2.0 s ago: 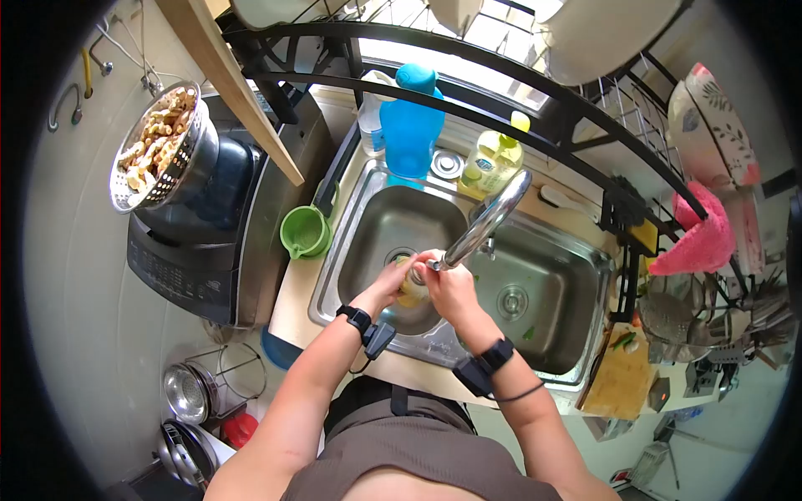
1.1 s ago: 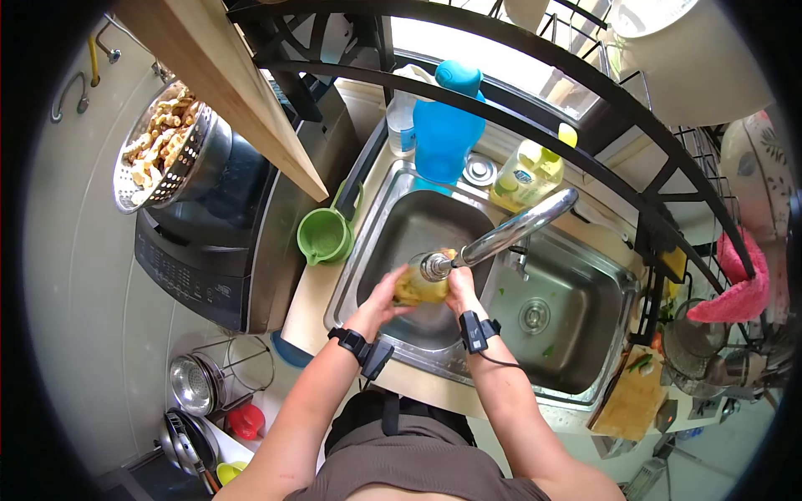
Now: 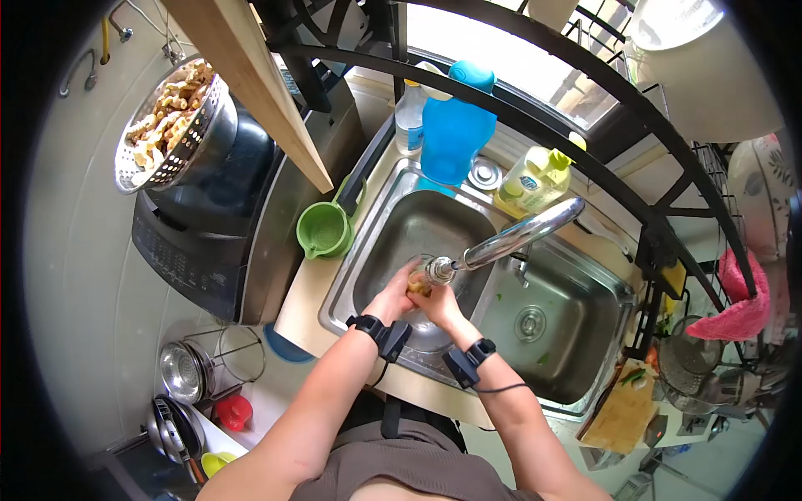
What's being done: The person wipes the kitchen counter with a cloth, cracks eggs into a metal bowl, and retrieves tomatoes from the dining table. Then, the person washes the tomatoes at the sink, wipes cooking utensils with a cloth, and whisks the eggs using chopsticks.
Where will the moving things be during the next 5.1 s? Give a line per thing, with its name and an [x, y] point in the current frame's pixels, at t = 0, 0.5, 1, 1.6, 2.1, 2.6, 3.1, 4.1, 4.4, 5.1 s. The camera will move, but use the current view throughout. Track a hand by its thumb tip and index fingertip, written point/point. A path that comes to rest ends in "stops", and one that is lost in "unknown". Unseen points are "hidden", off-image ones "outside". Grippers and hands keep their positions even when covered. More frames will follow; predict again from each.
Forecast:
yellow and green cloth: [420, 282] [430, 298] [437, 259] [415, 328] [405, 298] [390, 316] [392, 300] [429, 320] [457, 399] outside
left hand: [420, 258]/[434, 265] [429, 269]/[442, 279] [441, 251]/[452, 255] [411, 313]/[438, 320] [426, 317]/[423, 315] [397, 314]/[417, 324] [417, 326]/[415, 325] [426, 338]/[426, 295] [468, 369]/[459, 376] outside
right hand: [410, 291]/[415, 279] [432, 265]/[434, 254] [500, 268]/[493, 270] [431, 302]/[412, 297] [390, 292]/[395, 284] [401, 291]/[382, 272] [370, 289]/[362, 286] [434, 303]/[436, 295] [469, 410]/[483, 383] outside

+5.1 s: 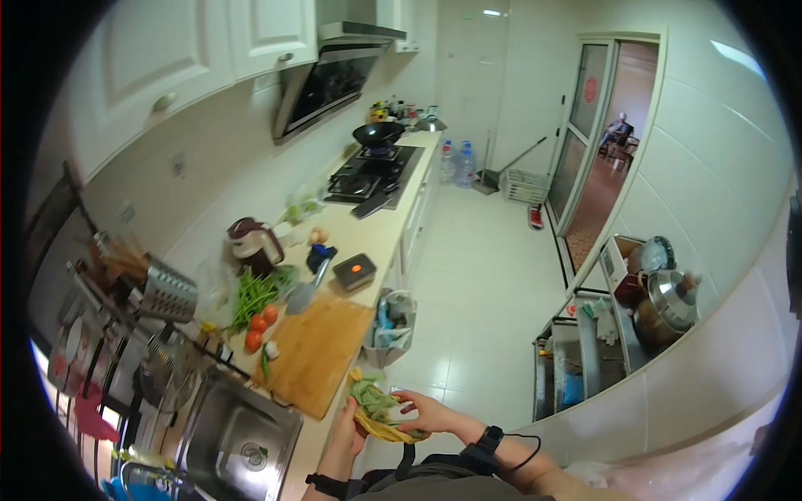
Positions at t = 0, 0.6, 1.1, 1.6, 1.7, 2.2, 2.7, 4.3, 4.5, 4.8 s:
yellow and green cloth: [380, 408] [496, 253] [524, 193] [528, 138] [515, 137] [491, 141] [431, 122] hidden [397, 116] [421, 117]
left hand: [350, 394]/[368, 389] [476, 278]/[477, 274] [496, 221]/[496, 216] [505, 150]/[508, 151] [506, 153]/[505, 151] [483, 148]/[484, 147] [438, 175]/[433, 178] unknown
right hand: [398, 425]/[391, 389] [476, 292]/[476, 292] [512, 226]/[513, 230] [503, 179]/[500, 175] [506, 179]/[504, 174] [492, 152]/[490, 154] [420, 147]/[412, 138] unknown

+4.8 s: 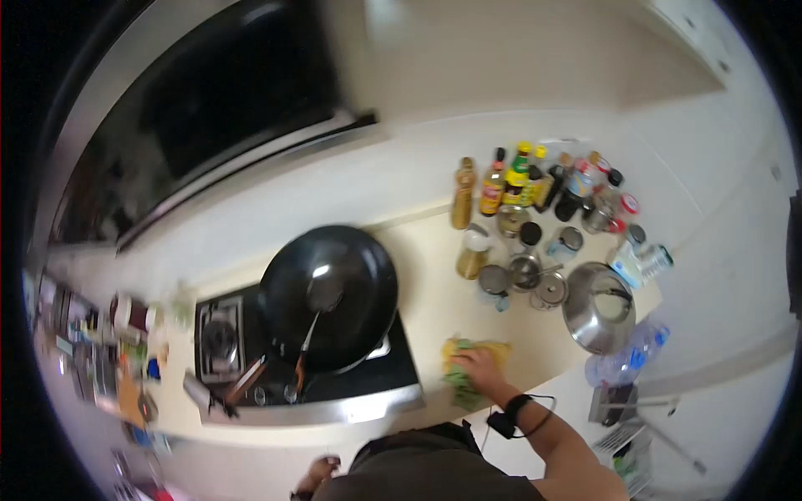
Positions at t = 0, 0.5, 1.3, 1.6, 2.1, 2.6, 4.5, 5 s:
yellow and green cloth: [474, 368] [513, 366] [495, 368] stops
left hand: [341, 463]/[341, 458] [364, 489]/[368, 493] outside outside outside outside unknown
right hand: [469, 364]/[457, 353] [474, 381]/[475, 363] [336, 493]/[337, 484] [269, 500]/[272, 494] [198, 476]/[201, 471] [160, 476]/[164, 470] unknown

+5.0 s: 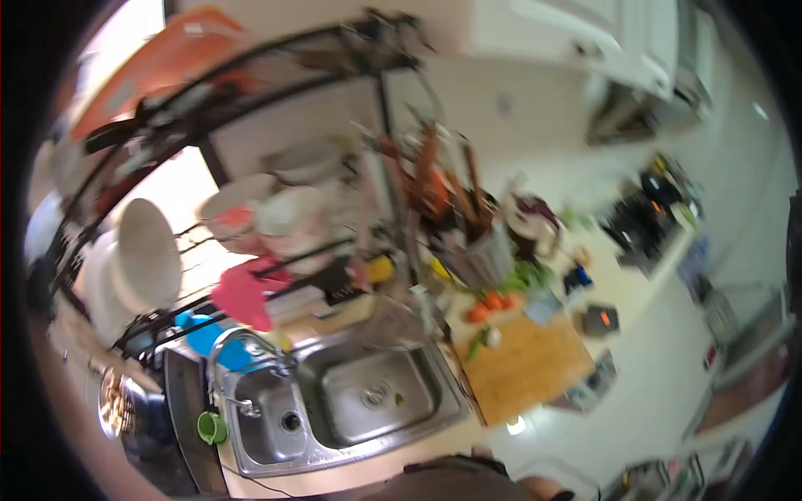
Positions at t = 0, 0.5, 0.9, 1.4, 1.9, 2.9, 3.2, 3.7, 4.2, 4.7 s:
stainless steel bowl: [101, 260] [197, 411] [368, 470] [651, 364] [655, 305] [621, 291] [620, 287] [628, 275] [626, 278] [625, 282]
brown egg: [584, 251] [584, 251] [584, 251] [584, 251] [584, 251] [584, 251] [620, 231] [643, 249] [639, 251] [641, 256]
left hand: [75, 142]/[66, 143] [196, 426]/[179, 410] [357, 484]/[350, 467] [651, 390]/[651, 378] [663, 319]/[659, 312] [631, 290]/[619, 293] [625, 284]/[613, 281] [635, 263]/[627, 252] [636, 266]/[631, 252] [646, 255]/[639, 248]
right hand: [510, 487]/[511, 485] outside outside [659, 459]/[657, 452] [693, 391]/[690, 389] [591, 245]/[584, 239] [628, 230]/[622, 221] [649, 245]/[643, 239] [645, 246]/[639, 242] [647, 253]/[640, 248]

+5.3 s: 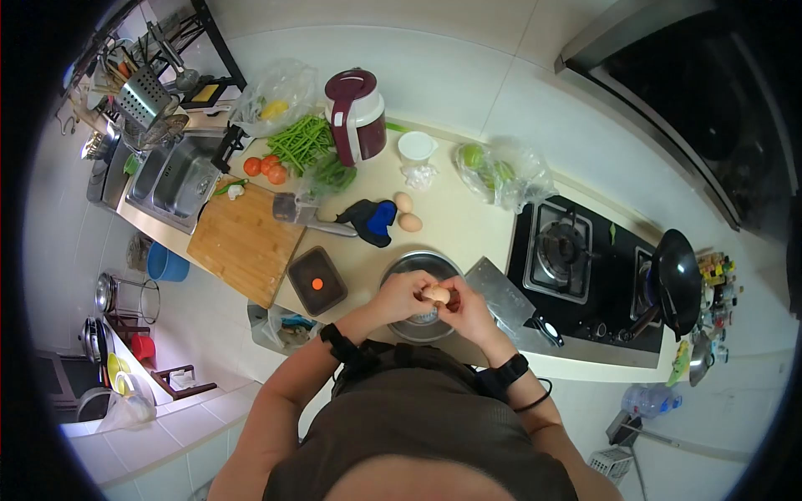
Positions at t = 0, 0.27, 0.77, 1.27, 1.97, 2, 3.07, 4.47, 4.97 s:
brown egg: [436, 294] [433, 297] [436, 280] [414, 289] [379, 227] [381, 227] [390, 231] stops
brown egg: [410, 222] [410, 222] [410, 222] [410, 222] [404, 221] [405, 221] [437, 285] [432, 291] [431, 292]
left hand: [431, 301]/[434, 283] [423, 304]/[432, 286] [423, 288]/[434, 270] [404, 295]/[407, 270] [382, 241]/[371, 217] [382, 243]/[370, 216] [431, 290]/[445, 269] [415, 298]/[434, 280] [407, 294]/[422, 276]
right hand: [440, 302]/[445, 288] [442, 306]/[442, 290] [454, 288]/[447, 269] [424, 295]/[420, 277] [402, 226]/[403, 205] [402, 226]/[403, 205] [443, 281]/[444, 272] [453, 295]/[445, 276] [462, 288]/[453, 272]

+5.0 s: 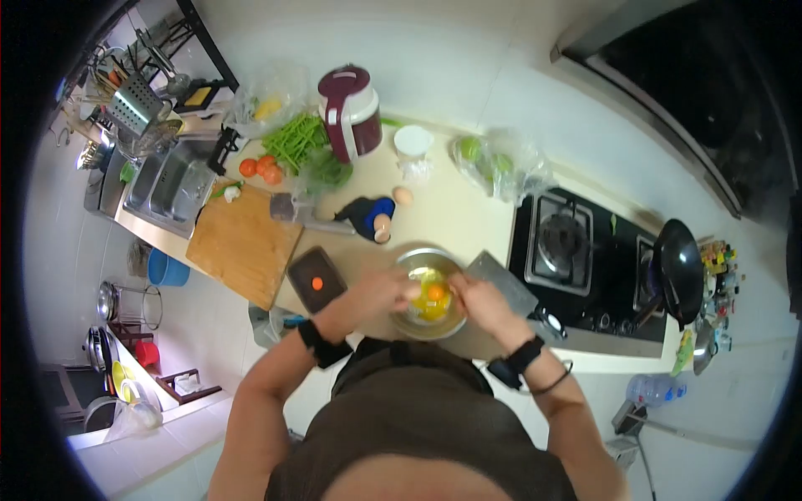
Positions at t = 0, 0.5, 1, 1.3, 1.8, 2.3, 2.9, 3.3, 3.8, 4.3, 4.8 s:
brown egg: [432, 288] [414, 271] [390, 237] [408, 233] stops
brown egg: [402, 195] [402, 195] [402, 195] [400, 197] [471, 280] [467, 289] [442, 288] [444, 285] [436, 300] [387, 246] [387, 238]
left hand: [407, 292]/[422, 273] [392, 276]/[391, 253] [384, 249]/[376, 231] [386, 255]/[380, 238] [390, 273]/[389, 256] [419, 278]/[426, 251] [436, 296]/[445, 274] [430, 292]/[443, 273] [415, 309]/[423, 287] [390, 258]/[370, 233] [265, 257]/[263, 252]
right hand: [463, 284]/[454, 268] [439, 280]/[432, 262] [400, 225]/[399, 212] [399, 200]/[400, 182] [466, 285]/[471, 263] [467, 294]/[474, 274] [446, 297]/[450, 279] [462, 296]/[457, 276] [461, 305]/[454, 287] [426, 253]/[430, 231] [444, 355]/[447, 350]

